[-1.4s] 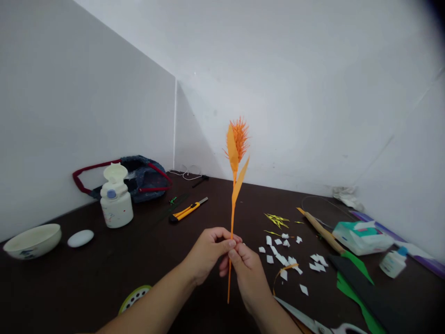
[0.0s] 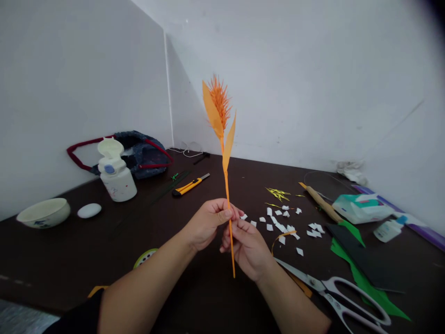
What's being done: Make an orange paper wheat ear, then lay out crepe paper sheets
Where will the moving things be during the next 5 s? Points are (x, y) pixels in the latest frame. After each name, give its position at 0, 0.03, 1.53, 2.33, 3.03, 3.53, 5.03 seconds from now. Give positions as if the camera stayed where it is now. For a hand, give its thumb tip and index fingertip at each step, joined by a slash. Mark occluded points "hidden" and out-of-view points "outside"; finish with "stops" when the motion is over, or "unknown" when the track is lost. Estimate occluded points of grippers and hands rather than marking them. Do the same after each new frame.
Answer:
orange paper wheat ear: (226, 176) (225, 174) (219, 176) (224, 181) (224, 183) (224, 172) (237, 176)
yellow-green tape roll: (147, 260) (147, 260) (147, 260) (147, 260) (147, 260) (147, 260) (234, 220)
left hand: (236, 211)/(235, 218) (236, 211)/(234, 218) (232, 210)/(226, 215) (236, 214)/(232, 217) (237, 215)/(238, 219) (236, 217)/(231, 224) (230, 214)/(223, 217)
right hand: (231, 224)/(231, 232) (231, 223)/(231, 231) (228, 226)/(228, 230) (230, 226)/(225, 232) (231, 227)/(230, 234) (234, 226)/(231, 241) (247, 208)/(239, 211)

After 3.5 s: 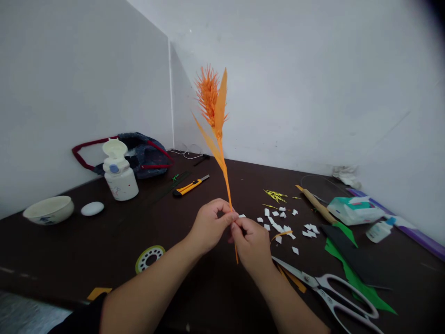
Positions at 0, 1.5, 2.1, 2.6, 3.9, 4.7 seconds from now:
orange paper wheat ear: (225, 173) (237, 176) (229, 187) (234, 192) (220, 181) (228, 176)
yellow-green tape roll: (150, 260) (233, 216) (231, 220) (228, 228) (234, 204) (214, 200)
left hand: (235, 214)/(231, 221) (230, 212)/(223, 214) (231, 216)/(224, 220) (232, 224)/(223, 226) (226, 211)/(219, 217) (227, 215)/(224, 222)
right hand: (233, 223)/(230, 237) (246, 206)/(238, 209) (247, 220)/(234, 222) (240, 236)/(236, 246) (246, 199)/(246, 203) (226, 204)/(229, 209)

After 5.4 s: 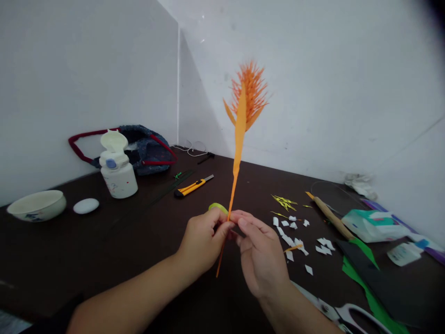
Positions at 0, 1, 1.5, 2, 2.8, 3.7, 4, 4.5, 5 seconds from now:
orange paper wheat ear: (235, 178) (240, 183) (246, 182) (250, 188) (260, 188) (277, 187) (281, 192) (272, 182) (272, 187)
yellow-green tape roll: (218, 210) (227, 219) (235, 230) (241, 239) (240, 239) (245, 238) (246, 239) (255, 239) (261, 244)
left hand: (232, 223)/(228, 232) (236, 229)/(230, 241) (234, 230)/(231, 239) (240, 231)/(233, 240) (240, 230)/(234, 240) (240, 228)/(238, 242) (243, 231)/(239, 233) (232, 224)/(230, 233) (232, 223)/(230, 231)
right hand: (239, 220)/(236, 220) (233, 224)/(239, 225) (237, 217)/(236, 220) (237, 221)/(237, 219) (238, 220)/(239, 219) (246, 224)/(246, 219) (245, 223)/(245, 223) (247, 224)/(244, 221) (251, 229)/(242, 226)

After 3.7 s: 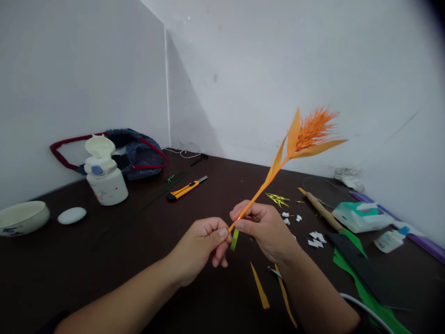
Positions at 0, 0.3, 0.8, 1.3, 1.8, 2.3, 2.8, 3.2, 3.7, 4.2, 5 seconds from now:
orange paper wheat ear: (264, 186) (269, 190) (261, 180) (261, 185) (252, 180) (252, 181) (255, 184) (243, 172) (247, 177) (249, 179) (264, 186)
yellow-green tape roll: (235, 238) (236, 239) (245, 238) (250, 243) (245, 240) (241, 241) (237, 242) (233, 243) (230, 236) (227, 230) (224, 221)
left hand: (230, 229)/(228, 243) (233, 231)/(230, 233) (223, 224)/(221, 234) (222, 224)/(222, 232) (217, 220)/(222, 208) (218, 220)/(225, 212) (219, 221)/(228, 214) (218, 215)/(218, 213) (219, 217)/(217, 220) (221, 221)/(217, 227) (232, 231)/(225, 236)
right hand: (235, 224)/(235, 219) (235, 223)/(235, 223) (236, 224)/(234, 221) (240, 229)/(232, 226) (241, 230)/(232, 217) (245, 237)/(234, 224) (243, 242)/(229, 233) (238, 236)/(226, 220) (238, 237)/(225, 217) (236, 238)/(224, 219) (235, 216)/(237, 217)

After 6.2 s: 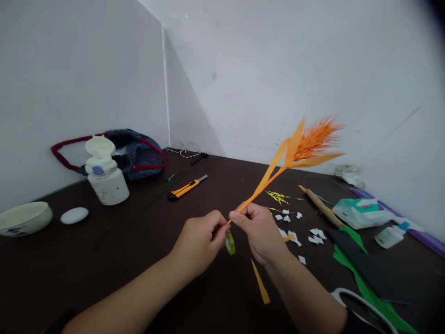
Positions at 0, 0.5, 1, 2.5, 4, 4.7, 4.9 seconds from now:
orange paper wheat ear: (260, 189) (267, 186) (260, 188) (283, 182) (266, 185) (262, 184) (259, 182)
yellow-green tape roll: (230, 241) (231, 244) (229, 242) (231, 239) (235, 230) (234, 233) (232, 242)
left hand: (227, 227)/(225, 236) (227, 227)/(225, 237) (225, 227)/(223, 237) (229, 229)/(225, 233) (223, 229)/(225, 231) (221, 216)/(225, 226) (229, 219)/(227, 223)
right hand: (230, 213)/(236, 221) (233, 214)/(231, 214) (232, 211)/(229, 211) (232, 211)/(243, 223) (242, 199)/(241, 207) (237, 202)/(237, 209) (233, 205)/(234, 212)

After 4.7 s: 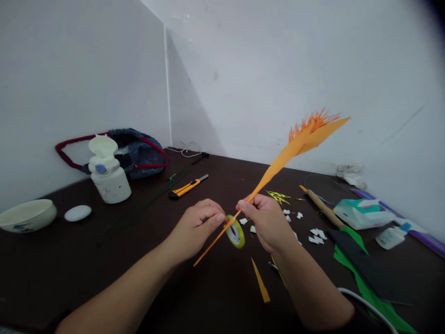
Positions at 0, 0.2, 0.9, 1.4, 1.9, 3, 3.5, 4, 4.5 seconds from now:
orange paper wheat ear: (263, 183) (260, 182) (249, 178) (253, 177) (247, 176) (254, 174) (252, 174) (258, 176) (260, 175)
yellow-green tape roll: (235, 231) (232, 240) (237, 238) (235, 246) (237, 244) (238, 248) (241, 251) stops
left hand: (222, 214)/(226, 225) (230, 218)/(228, 221) (228, 226)/(224, 232) (230, 224)/(223, 228) (228, 224)/(220, 231) (231, 228)/(224, 234) stops
right hand: (239, 201)/(238, 208) (234, 204)/(235, 210) (227, 208)/(240, 220) (227, 209)/(233, 217) (225, 209)/(224, 213) (226, 208)/(236, 217) (227, 208)/(239, 218) (229, 208)/(244, 218) (234, 207)/(234, 215)

